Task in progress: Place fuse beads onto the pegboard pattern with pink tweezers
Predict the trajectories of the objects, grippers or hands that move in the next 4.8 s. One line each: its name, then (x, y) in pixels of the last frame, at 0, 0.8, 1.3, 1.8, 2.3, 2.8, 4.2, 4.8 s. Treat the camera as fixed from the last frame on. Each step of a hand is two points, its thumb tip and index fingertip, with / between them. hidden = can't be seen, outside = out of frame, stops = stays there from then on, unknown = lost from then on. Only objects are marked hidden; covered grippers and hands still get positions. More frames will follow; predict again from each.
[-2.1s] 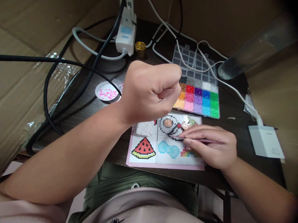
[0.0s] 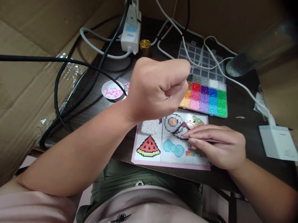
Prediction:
pink tweezers: (201, 139) (200, 139) (204, 139) (208, 139) (206, 138) (202, 138) stops
left hand: (178, 75)/(155, 95) (176, 78)/(157, 97) (176, 79)/(159, 97) (184, 70)/(162, 99) (187, 69)/(160, 97) (186, 71)/(157, 96) (177, 70)/(160, 98) (175, 77)/(155, 94)

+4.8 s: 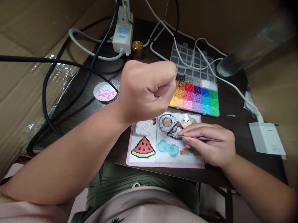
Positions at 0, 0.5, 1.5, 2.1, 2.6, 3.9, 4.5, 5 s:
pink tweezers: (195, 138) (195, 137) (196, 138) (195, 138) (194, 138) (196, 138) (219, 134) (220, 134)
left hand: (165, 79)/(145, 97) (165, 79)/(144, 96) (167, 78)/(144, 97) (167, 78)/(148, 96) (164, 78)/(144, 98) (166, 79)/(148, 96) (171, 73)/(151, 99) (173, 67)/(150, 99)
right hand: (178, 137)/(180, 143) (178, 137)/(181, 143) (181, 136)/(181, 143) (181, 136)/(181, 144) (179, 138)/(181, 146) (180, 137)/(182, 144) (198, 129)/(202, 129) (193, 126)/(200, 125)

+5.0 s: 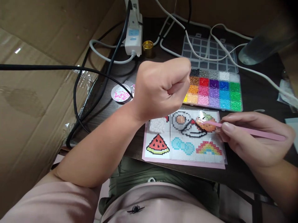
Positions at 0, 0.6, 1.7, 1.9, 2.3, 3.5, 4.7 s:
pink tweezers: (243, 130) (228, 130) (220, 137) (219, 137) (218, 137) (217, 141) (218, 133)
left hand: (187, 61)/(163, 96) (187, 67)/(159, 94) (193, 67)/(158, 92) (187, 71)/(157, 92) (199, 68)/(159, 92) (186, 72)/(157, 92) (185, 69)/(157, 93)
right hand: (210, 122)/(218, 121) (204, 125)/(203, 125) (198, 130)/(195, 133) (199, 130)/(195, 133) (197, 131)/(193, 134) (197, 134)/(191, 137) (194, 128)/(194, 130)

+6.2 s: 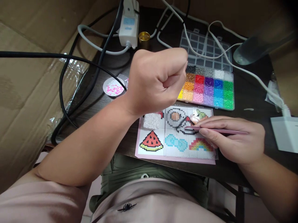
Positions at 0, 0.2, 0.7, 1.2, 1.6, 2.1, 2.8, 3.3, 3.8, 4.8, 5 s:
pink tweezers: (216, 130) (212, 130) (209, 130) (209, 131) (209, 132) (211, 131) (210, 132) (213, 131) (227, 128) (231, 119) (230, 120)
left hand: (176, 67)/(155, 91) (177, 63)/(152, 87) (191, 60)/(150, 86) (175, 66)/(152, 86) (177, 63)/(151, 89) (180, 62)/(152, 88) (185, 61)/(151, 89) (183, 62)/(152, 89) (181, 67)/(151, 88) (201, 49)/(157, 91) (187, 58)/(150, 89)
right hand: (193, 128)/(195, 131) (191, 128)/(193, 131) (189, 129)/(190, 132) (188, 131)/(190, 134) (187, 132)/(190, 135) (190, 129)/(192, 132) (189, 132)/(192, 135) (193, 130)/(195, 133) (205, 125)/(205, 126) (221, 120)/(216, 116) (218, 123)/(215, 117)

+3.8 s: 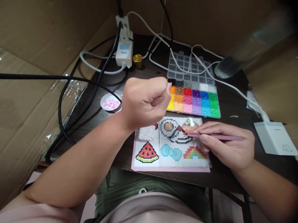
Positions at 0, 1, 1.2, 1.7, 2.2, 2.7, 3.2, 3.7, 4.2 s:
pink tweezers: (214, 136) (217, 129) (216, 130) (207, 139) (205, 136) (203, 136) stops
left hand: (168, 87)/(144, 106) (178, 79)/(149, 107) (171, 83)/(142, 107) (166, 86)/(143, 106) (176, 89)/(141, 104) (164, 88)/(142, 106) (168, 89)/(141, 105) (177, 71)/(140, 104) (202, 99)/(169, 105)
right hand: (196, 135)/(195, 135) (207, 130)/(205, 125) (205, 132)/(204, 126) (187, 137)/(188, 138) stops

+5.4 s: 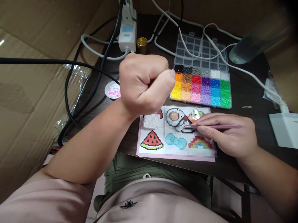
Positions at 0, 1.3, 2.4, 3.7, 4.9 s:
pink tweezers: (211, 127) (206, 128) stops
left hand: (168, 70)/(147, 92) (175, 68)/(147, 94) (185, 66)/(147, 93) (173, 71)/(147, 93) (173, 68)/(146, 92)
right hand: (192, 125)/(192, 127) (189, 128)/(188, 132) (187, 129)/(187, 133) (186, 130)/(188, 132) (189, 129)/(191, 134)

